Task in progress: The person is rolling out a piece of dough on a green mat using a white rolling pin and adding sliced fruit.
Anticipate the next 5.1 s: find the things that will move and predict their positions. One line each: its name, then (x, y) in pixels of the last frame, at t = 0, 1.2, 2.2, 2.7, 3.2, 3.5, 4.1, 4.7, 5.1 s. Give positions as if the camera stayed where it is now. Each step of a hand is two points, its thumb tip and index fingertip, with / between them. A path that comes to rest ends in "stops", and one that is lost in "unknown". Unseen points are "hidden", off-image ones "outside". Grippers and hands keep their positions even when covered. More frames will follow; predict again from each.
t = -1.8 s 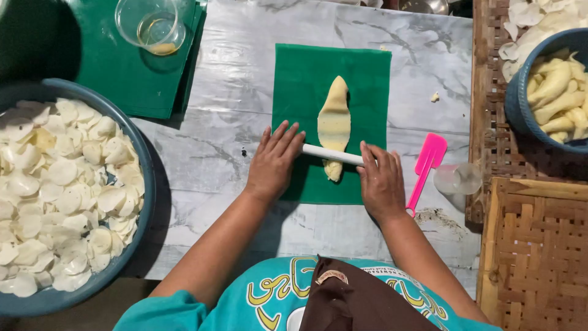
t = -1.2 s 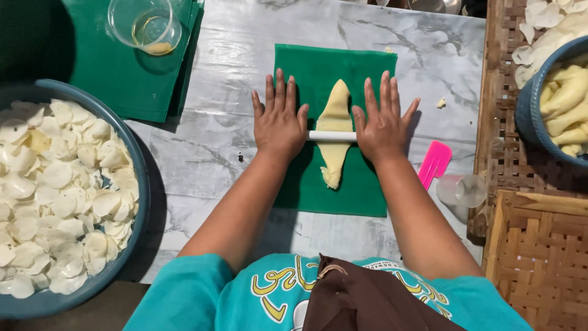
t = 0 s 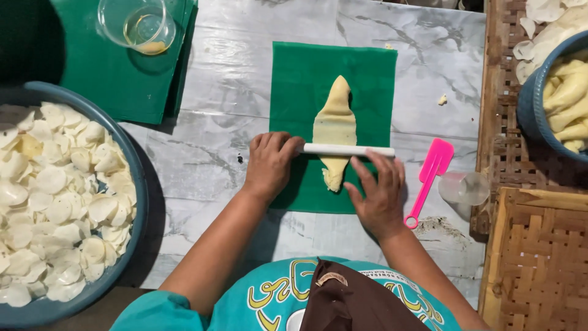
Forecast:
white rolling pin: (336, 150) (332, 140) (341, 121) (336, 122) (338, 133) (336, 129) (333, 130) (331, 141) (330, 147)
left hand: (299, 152)/(302, 141) (309, 126)/(304, 97) (319, 92)/(310, 69) (308, 92)/(301, 62) (310, 108)/(303, 80) (310, 98)/(302, 66) (307, 104)/(297, 74) (302, 118)/(296, 91) (300, 138)/(293, 110)
right hand: (343, 185)/(353, 158) (356, 120)/(368, 95) (368, 96)/(376, 75) (363, 98)/(377, 71) (368, 114)/(380, 124) (368, 107)/(383, 82) (356, 115)/(374, 88) (351, 141)/(368, 115) (351, 152)/(368, 124)

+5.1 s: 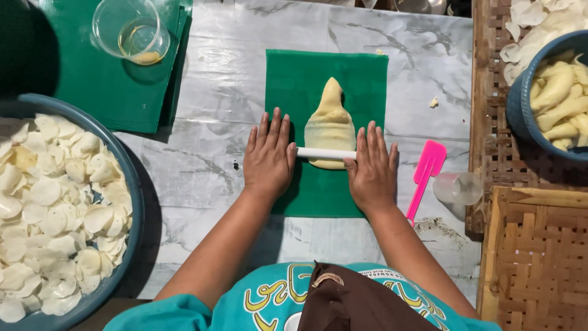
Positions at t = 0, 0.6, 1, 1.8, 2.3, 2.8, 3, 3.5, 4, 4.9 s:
white rolling pin: (324, 154) (325, 150) (322, 159) (325, 164) (322, 131) (316, 156) (325, 139) (327, 125) (327, 133) (328, 131)
left hand: (294, 145)/(287, 117) (294, 143)/(288, 113) (296, 136)/(286, 109) (302, 157)/(293, 126) (292, 88)/(281, 56) (295, 159)/(294, 135) (290, 136)/(301, 125) (304, 123)/(301, 96) (303, 133)/(298, 108) (299, 97)/(290, 66)
right hand: (345, 158)/(360, 130) (346, 148)/(364, 120) (348, 139)/(362, 113) (343, 163)/(352, 134) (345, 91)/(364, 61) (346, 175)/(340, 155) (358, 149)/(349, 130) (342, 132)/(360, 101) (350, 138)/(364, 113) (354, 102)/(375, 73)

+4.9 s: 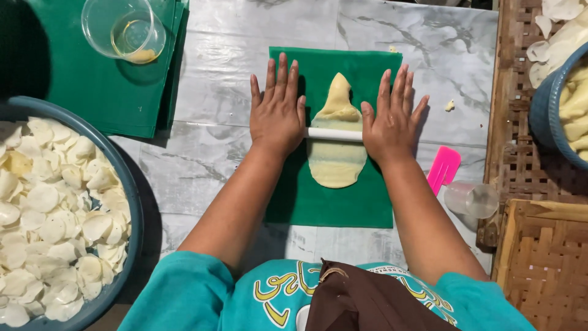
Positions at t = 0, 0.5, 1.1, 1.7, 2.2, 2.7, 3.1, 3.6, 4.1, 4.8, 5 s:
white rolling pin: (334, 134) (331, 160) (331, 155) (321, 161) (331, 132) (340, 127) (338, 125) (337, 128) (336, 153) (334, 151) (332, 131)
piece of pale yellow dough: (337, 133) (337, 133) (337, 133) (333, 146) stops
left hand: (304, 98)/(295, 64) (299, 122)/(287, 90) (296, 119)/(286, 88) (315, 159)/(319, 151) (317, 131)/(312, 101) (317, 109)/(306, 78) (311, 91)/(303, 57) (310, 99)/(302, 68) (307, 145)/(301, 114) (301, 147)/(293, 116) (301, 99)/(292, 67)
right hand: (364, 103)/(387, 72) (364, 132)/(378, 103) (363, 131)/(378, 101) (339, 103)/(346, 114) (366, 130)/(382, 101) (379, 108)/(387, 122) (372, 91)/(396, 63) (365, 108)/(384, 84) (366, 164)/(369, 137) (356, 155)/(375, 125) (361, 102)/(376, 75)

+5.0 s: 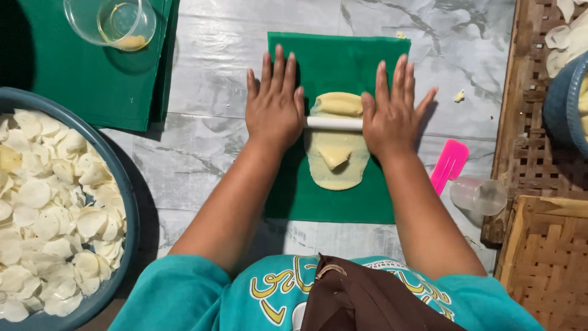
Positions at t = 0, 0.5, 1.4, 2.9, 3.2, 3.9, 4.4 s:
white rolling pin: (334, 123) (331, 152) (329, 146) (329, 117) (330, 148) (330, 148) (330, 176)
left hand: (301, 90)/(292, 55) (296, 152)/(305, 140) (301, 146)/(305, 133) (300, 63)/(282, 26) (298, 141)/(291, 108) (302, 120)/(295, 91) (301, 177)/(308, 161)
right hand: (365, 93)/(381, 63) (372, 166)/(371, 143) (361, 158)/(357, 139) (355, 69)/(388, 32) (353, 149)/(371, 115) (356, 131)/(372, 100) (360, 185)/(364, 160)

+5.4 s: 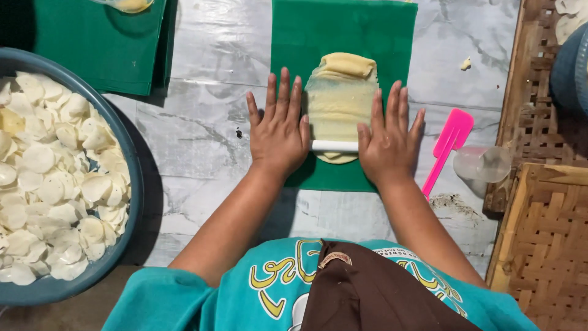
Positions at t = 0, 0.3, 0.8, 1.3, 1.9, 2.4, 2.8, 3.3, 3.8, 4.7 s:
white rolling pin: (334, 146) (330, 173) (337, 132) (335, 107) (335, 88) (334, 111) (345, 63) (345, 67) (341, 78) (342, 71)
left hand: (307, 117)/(299, 79) (300, 172)/(296, 142) (309, 119)/(295, 86) (313, 70)/(298, 30) (307, 40)/(298, 1) (307, 118)/(309, 98) (312, 58)/(322, 33) (317, 53)/(308, 19) (314, 73)/(300, 39) (315, 56)/(302, 21)
right hand: (359, 124)/(378, 92) (360, 182)/(367, 155) (368, 121)/(393, 94) (362, 82)/(380, 46) (360, 45)/(385, 6) (360, 122)/(365, 95) (368, 73)/(390, 34) (365, 64)/(391, 28) (360, 81)/(391, 47) (356, 71)/(386, 31)

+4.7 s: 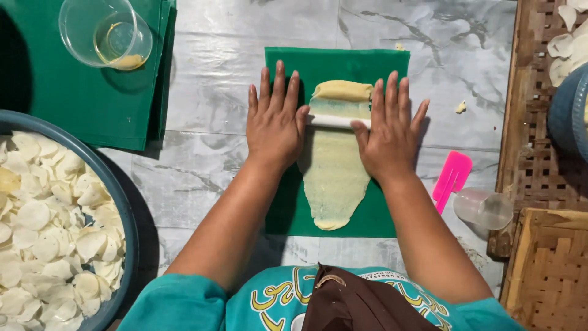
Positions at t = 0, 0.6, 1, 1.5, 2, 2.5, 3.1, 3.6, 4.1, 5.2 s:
white rolling pin: (336, 121) (328, 116) (339, 118) (340, 104) (338, 120) (335, 122) (336, 96) (339, 86) (333, 65) (342, 42)
left hand: (309, 107)/(295, 74) (307, 129)/(307, 113) (310, 119)/(314, 106) (318, 89)/(318, 60) (310, 118)/(305, 88) (308, 117)/(298, 84) (305, 52)/(293, 19) (300, 83)/(292, 52) (304, 32)/outside (300, 41)/(301, 34)
right hand: (350, 121)/(379, 82) (348, 100)/(346, 93) (362, 132)/(366, 100) (365, 92)/(373, 66) (362, 117)/(383, 84) (354, 129)/(379, 94) (360, 61)/(377, 25) (357, 89)/(376, 55) (356, 36)/outside (378, 51)/(376, 42)

